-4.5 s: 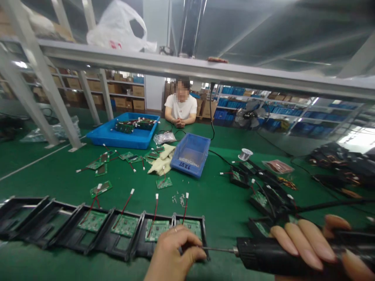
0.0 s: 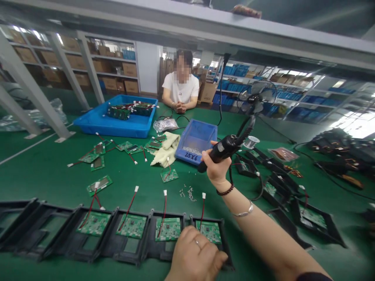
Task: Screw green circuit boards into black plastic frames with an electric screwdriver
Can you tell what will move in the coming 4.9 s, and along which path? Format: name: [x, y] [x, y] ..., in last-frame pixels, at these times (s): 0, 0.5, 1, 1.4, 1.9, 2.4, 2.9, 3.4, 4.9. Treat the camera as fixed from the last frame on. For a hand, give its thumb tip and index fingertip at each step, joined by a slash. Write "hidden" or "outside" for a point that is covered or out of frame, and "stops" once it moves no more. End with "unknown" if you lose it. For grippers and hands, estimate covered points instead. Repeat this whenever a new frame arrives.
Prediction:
black electric screwdriver: [223, 150] [355, 244] outside [313, 248] [277, 223] [274, 189] [233, 171] [332, 219] [360, 240]
black plastic frame with green circuit board: [210, 240] [217, 248] [217, 248] [211, 239] [211, 239] [211, 240] [214, 235] [219, 243] [217, 238]
left hand: [220, 251]/[215, 260] [207, 225]/[203, 217] [216, 238]/[215, 242] [224, 264]/[222, 255] [222, 264]/[220, 244] [221, 261]/[219, 251] [228, 256]/[227, 252] [203, 232]/[207, 235] [236, 256]/[227, 239]
right hand: [203, 152]/[210, 145] outside outside/[371, 219] [251, 239]/[261, 209] [221, 224]/[230, 207] [229, 204]/[232, 178] [209, 176]/[214, 163] [258, 204]/[273, 180] [295, 223]/[307, 200]

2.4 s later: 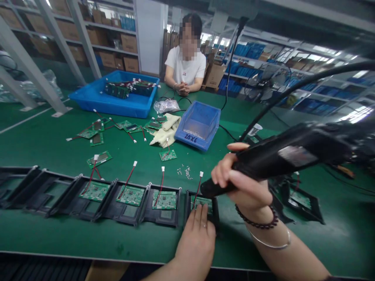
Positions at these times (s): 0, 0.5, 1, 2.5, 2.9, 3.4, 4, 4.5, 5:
black electric screwdriver: [272, 158] [232, 148] [329, 184] [349, 205] [315, 191] [305, 192] [304, 197] [331, 213] [330, 211]
left hand: [209, 227]/[208, 220] [216, 223]/[216, 220] [195, 201]/[199, 204] [223, 222]/[217, 210] [213, 221]/[212, 222] [213, 220]/[212, 223] [213, 221]/[213, 223] [218, 221]/[216, 221] [216, 222]/[212, 222]
right hand: [224, 174]/[230, 150] [206, 152]/[213, 140] [253, 173]/[273, 150] [286, 192]/[304, 172] [264, 185]/[277, 168] [258, 186]/[271, 168] [246, 190]/[258, 172] [275, 203]/[291, 182] [251, 203]/[261, 182]

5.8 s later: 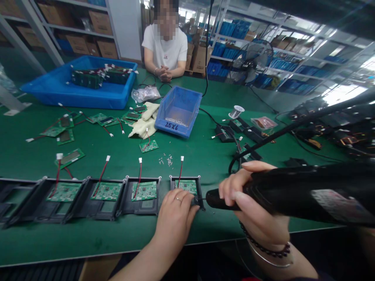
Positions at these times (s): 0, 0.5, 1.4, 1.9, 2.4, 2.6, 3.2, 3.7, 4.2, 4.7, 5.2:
black electric screwdriver: [290, 194] [277, 189] [293, 204] [279, 176] [259, 166] [263, 161] [277, 180] [300, 185] [202, 143] [232, 178] [275, 198]
black plastic frame with green circuit board: [186, 193] [187, 193] [187, 192] [187, 193] [187, 195] [187, 195] [194, 199] [241, 186] [245, 178] hidden hidden
black plastic frame with green circuit board: [142, 196] [142, 196] [142, 196] [142, 196] [142, 196] [142, 196] [142, 196] [157, 197] [171, 200] stops
left hand: [195, 202]/[195, 199] [195, 208]/[195, 200] [197, 200]/[198, 201] [199, 207]/[192, 206] [199, 209]/[192, 206] [198, 207]/[192, 204] [172, 225]/[174, 230] [165, 209]/[171, 209] [155, 203]/[163, 201] [166, 191]/[165, 188] [176, 195]/[176, 202]
right hand: [234, 191]/[246, 167] [216, 188]/[225, 168] [296, 207]/[299, 172] [227, 170]/[243, 151] [213, 165]/[225, 155] [209, 166]/[218, 148] [233, 176]/[241, 160] [298, 170]/[349, 155] [177, 146]/[186, 132] [237, 177]/[251, 141] [302, 201]/[299, 155]

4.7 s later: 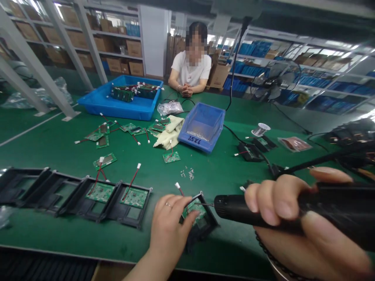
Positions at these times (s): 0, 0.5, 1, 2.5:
black electric screwdriver: [299, 211] [356, 243] [361, 236] hidden
left hand: [195, 208]/[192, 204] [206, 214]/[204, 221] [193, 221]/[194, 208] [193, 211]/[194, 203]
right hand: [307, 212]/[320, 175] outside [333, 227]/[347, 194] unknown

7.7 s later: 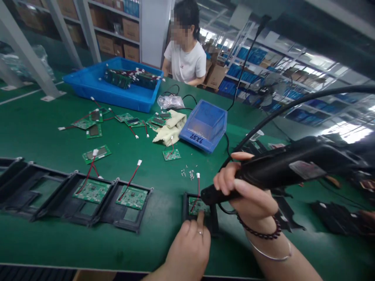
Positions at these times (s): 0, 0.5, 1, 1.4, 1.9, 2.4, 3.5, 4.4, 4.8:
black electric screwdriver: [272, 172] [246, 147] [366, 243] [374, 254] [341, 223] [305, 198] [313, 232] [251, 168] [366, 226]
black plastic frame with green circuit board: [199, 214] [199, 211] [206, 215] [206, 215] [204, 211] [200, 210] [272, 236] [300, 214] [300, 214]
black plastic frame with green circuit board: [128, 205] [128, 205] [128, 205] [128, 205] [128, 205] [128, 205] [128, 205] [198, 218] [202, 220]
left hand: [203, 234]/[202, 229] [205, 234]/[207, 227] [209, 212]/[203, 204] [212, 214]/[211, 215] [207, 213]/[205, 199] [207, 219]/[205, 213] [200, 248]/[208, 234] [213, 240]/[218, 231] [192, 207]/[194, 201]
right hand: [240, 185]/[237, 158] [218, 146]/[227, 136] unknown

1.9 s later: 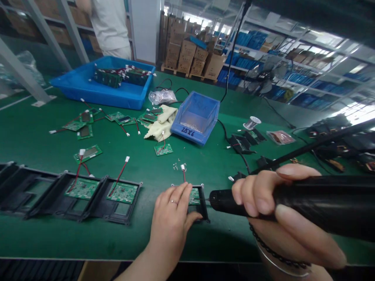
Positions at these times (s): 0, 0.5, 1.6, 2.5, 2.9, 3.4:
black electric screwdriver: [296, 203] [274, 181] [289, 215] [233, 156] [320, 204] [337, 246]
black plastic frame with green circuit board: [191, 202] [190, 202] [246, 221] [270, 198] stops
black plastic frame with green circuit board: [118, 200] [118, 200] [118, 200] [186, 209] [188, 211] [189, 211]
left hand: [196, 204]/[193, 191] [197, 209]/[196, 204] [189, 237]/[196, 223] [200, 229]/[205, 220] [178, 198]/[180, 193] [193, 205]/[191, 212]
right hand: [280, 207]/[286, 175] [238, 182]/[246, 165] [262, 202]/[271, 186] [200, 156]/[209, 144] [293, 200]/[311, 170] [372, 261]/[364, 205]

